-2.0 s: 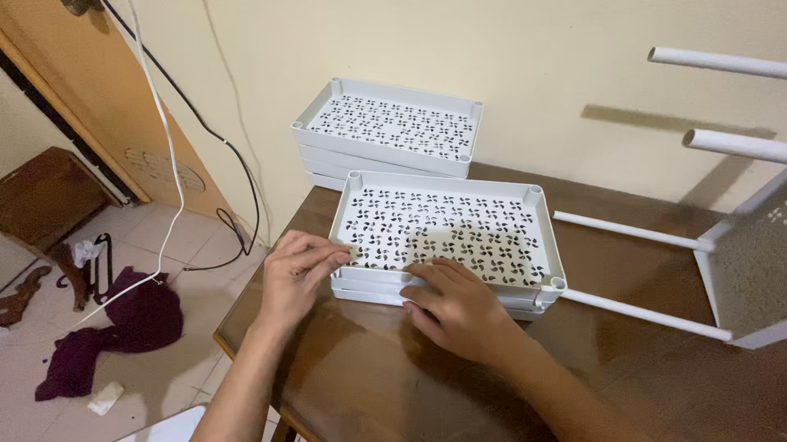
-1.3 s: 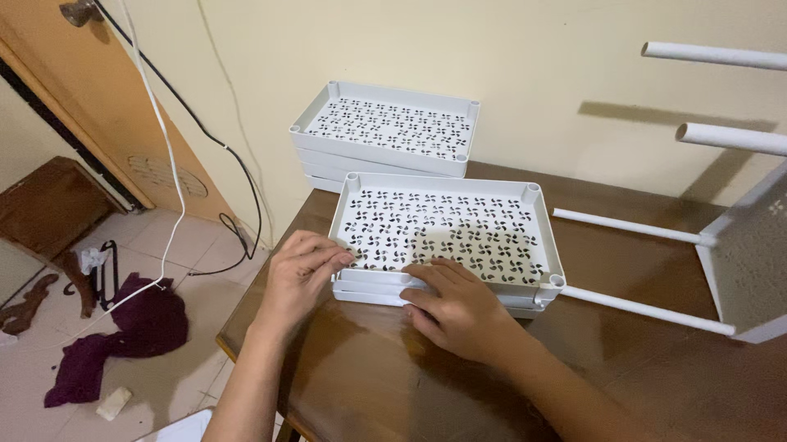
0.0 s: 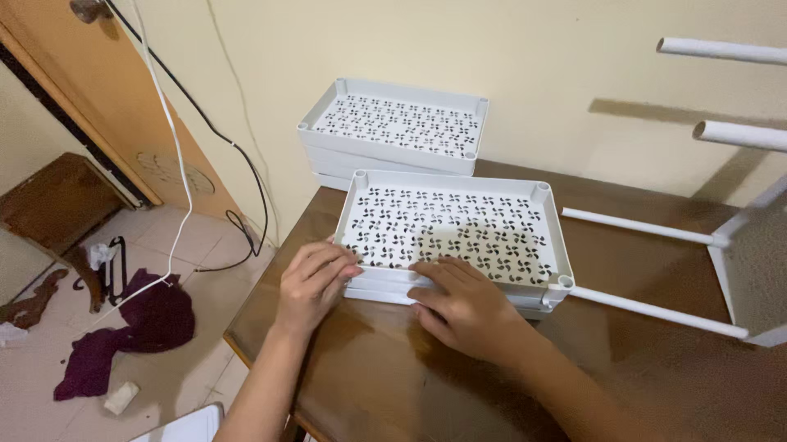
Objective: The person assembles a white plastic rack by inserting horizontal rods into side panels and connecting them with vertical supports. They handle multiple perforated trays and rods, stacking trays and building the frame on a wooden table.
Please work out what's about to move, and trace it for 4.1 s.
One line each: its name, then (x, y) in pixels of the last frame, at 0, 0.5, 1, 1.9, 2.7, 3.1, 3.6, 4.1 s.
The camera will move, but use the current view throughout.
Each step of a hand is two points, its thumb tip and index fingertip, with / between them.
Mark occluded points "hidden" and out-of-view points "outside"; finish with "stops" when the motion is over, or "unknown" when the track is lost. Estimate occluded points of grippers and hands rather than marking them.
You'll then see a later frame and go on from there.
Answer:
white perforated tray with hooks: (451, 233) (451, 233) (447, 233) (491, 220) (601, 245) (610, 240) (550, 240) (553, 235)
stack of white trays holding loose rods: (443, 290) (443, 290) (443, 290) (443, 290) (433, 248) (411, 244) (339, 230) (356, 231)
left hand: (360, 268)/(355, 257) (356, 270)/(354, 256) (333, 238)/(322, 207) (389, 244)/(361, 198) (496, 310)/(495, 274) (460, 301)/(451, 283) (366, 282)/(361, 262) (387, 286)/(387, 264)
right hand: (421, 312)/(415, 295) (421, 312)/(415, 296) (536, 234)/(540, 210) (609, 251)/(608, 205) (741, 312)/(750, 274) (753, 315)/(742, 273) (688, 305)/(683, 258) (688, 300)/(685, 247)

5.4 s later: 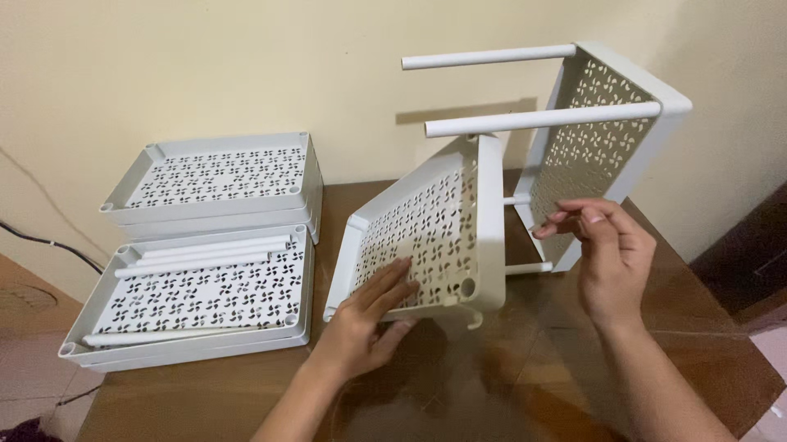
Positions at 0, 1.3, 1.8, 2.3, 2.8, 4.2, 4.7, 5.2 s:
white perforated tray with hooks: (421, 236) (394, 189) (391, 193) (387, 193) (387, 194) (397, 192) (395, 192) (406, 178)
white rack tray with four attached rods: (578, 150) (595, 183) (591, 181) (589, 184) (594, 187) (587, 192) (587, 191) (593, 182)
left hand: (414, 319)/(417, 284) (419, 263)/(404, 249) (343, 185)/(341, 142) (385, 153)/(363, 110) (384, 153)/(365, 108) (424, 293)/(420, 287) (404, 291)/(400, 271) (389, 278)/(403, 279)
right hand: (590, 210)/(562, 206) (510, 187)/(508, 150) (471, 189)/(465, 158) (462, 188)/(455, 160) (460, 190)/(458, 171) (438, 330)/(428, 312) (437, 333)/(441, 311) (442, 321)/(440, 306)

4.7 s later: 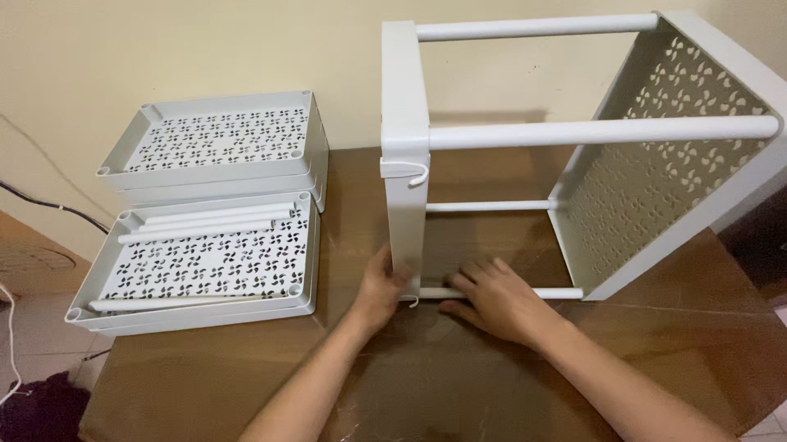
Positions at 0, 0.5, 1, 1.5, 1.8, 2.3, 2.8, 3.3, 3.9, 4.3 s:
white perforated tray with hooks: (405, 153) (418, 138) (411, 146) (411, 153) (408, 155) (405, 153) (378, 148) (390, 186) (382, 205) (387, 202)
white rack tray with four attached rods: (630, 155) (638, 143) (636, 144) (640, 152) (635, 155) (642, 149) (595, 139) (596, 172) (573, 189) (579, 190)
left hand: (413, 263)/(409, 241) (397, 249)/(413, 248) (402, 256)/(410, 240) (377, 248)/(396, 212) (341, 81)/(346, 68) (429, 48)/(401, 24) (403, 139)/(337, 31) (425, 225)/(363, 146) (373, 195)/(372, 171) (392, 204)/(389, 165)
right hand: (448, 308)/(452, 284) (454, 296)/(452, 280) (454, 298)/(449, 283) (459, 301)/(458, 279) (632, 199)/(621, 202) (712, 52)/(762, 11) (652, 164)/(747, 83) (492, 219)/(498, 168) (456, 273)/(456, 242) (455, 278)/(455, 243)

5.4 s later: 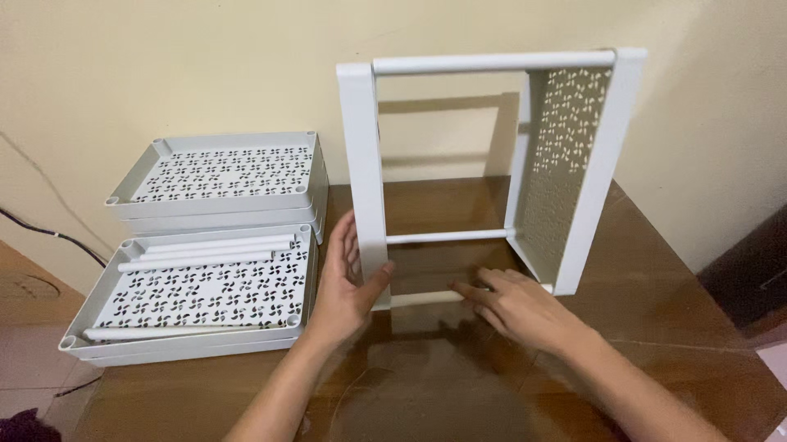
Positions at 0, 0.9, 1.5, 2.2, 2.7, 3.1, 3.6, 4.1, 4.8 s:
white perforated tray with hooks: (365, 184) (370, 200) (374, 200) (376, 205) (380, 199) (382, 200) (378, 201) (381, 198) (378, 176)
white rack tray with four attached rods: (547, 169) (575, 187) (577, 187) (583, 192) (584, 187) (582, 187) (565, 182) (578, 185) (558, 168)
left hand: (391, 267)/(358, 205) (402, 206)/(331, 128) (392, 191)/(339, 113) (375, 158)/(353, 96) (379, 146)/(353, 106) (381, 153)/(356, 106) (379, 153)/(350, 111) (388, 154)/(384, 108) (390, 223)/(354, 151)
right hand: (474, 306)/(455, 281) (467, 211)/(468, 166) (453, 206)/(447, 149) (458, 189)/(465, 168) (449, 183)/(486, 174) (448, 163)/(468, 178) (436, 179)/(461, 155) (460, 179)/(481, 197) (423, 265)/(439, 254)

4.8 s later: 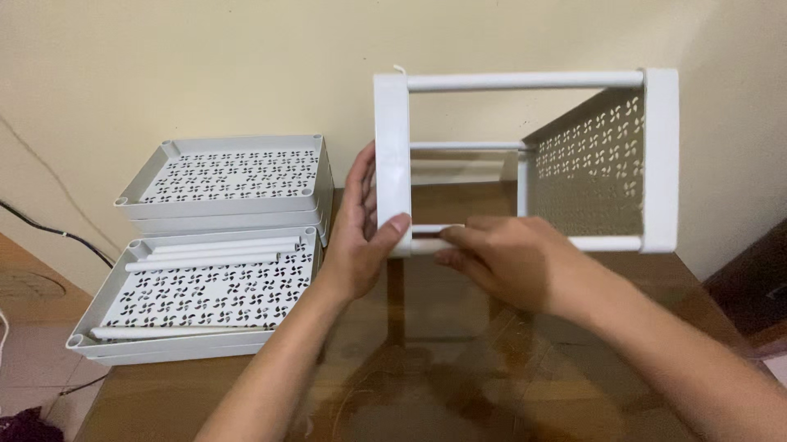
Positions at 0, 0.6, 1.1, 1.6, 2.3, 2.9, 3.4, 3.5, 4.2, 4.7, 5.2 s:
white perforated tray with hooks: (392, 169) (395, 216) (396, 226) (397, 223) (392, 183) (391, 169) (406, 173) (408, 179) (413, 183) (414, 183) (412, 197)
white rack tray with four attached rods: (572, 166) (546, 207) (547, 216) (549, 216) (542, 178) (549, 161) (592, 173) (594, 180) (600, 182) (605, 184) (604, 192)
left hand: (405, 215)/(370, 144) (399, 219)/(393, 190) (386, 239)/(387, 210) (405, 198)/(410, 184) (401, 213)/(383, 176) (407, 232)/(384, 188) (415, 273)/(405, 241) (415, 281)/(409, 254) (386, 240)/(371, 190) (421, 115)/(404, 87) (422, 146)/(390, 112)
right hand: (436, 258)/(451, 247) (443, 329)/(435, 305) (450, 332)/(450, 315) (441, 270)/(462, 265) (422, 312)/(449, 304) (437, 308)/(436, 283) (444, 310)/(432, 287) (444, 314)/(433, 291) (471, 270)/(469, 259) (460, 159)/(495, 152) (471, 193)/(501, 204)

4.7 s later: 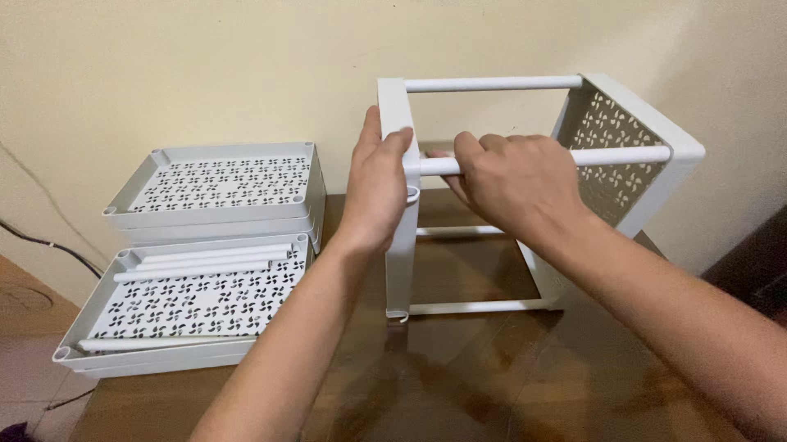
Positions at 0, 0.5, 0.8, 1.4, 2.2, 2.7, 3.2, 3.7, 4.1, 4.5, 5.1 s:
white perforated tray with hooks: (398, 190) (397, 204) (388, 174) (376, 233) (383, 235) (387, 239) (382, 231) (385, 231) (385, 228) (391, 223) (390, 179)
white rack tray with four attached rods: (578, 187) (577, 195) (558, 155) (556, 220) (551, 226) (551, 230) (522, 213) (526, 216) (525, 216) (542, 209) (562, 155)
left hand: (401, 125)/(386, 100) (403, 155)/(373, 123) (401, 183)/(369, 128) (388, 184)/(352, 143) (369, 192)/(365, 184) (389, 220)/(369, 186) (391, 238)/(372, 192) (367, 243)/(363, 202) (417, 304)/(409, 277) (438, 276)/(427, 237) (422, 282)/(412, 225)
right hand: (441, 166)/(474, 159) (452, 198)/(481, 209) (441, 226)/(449, 209) (432, 335)/(424, 299) (433, 236)/(468, 245) (447, 264)/(479, 277) (468, 283)/(474, 262) (491, 279)/(487, 243) (465, 344)/(461, 306) (496, 313)/(480, 289) (514, 200)/(498, 168)

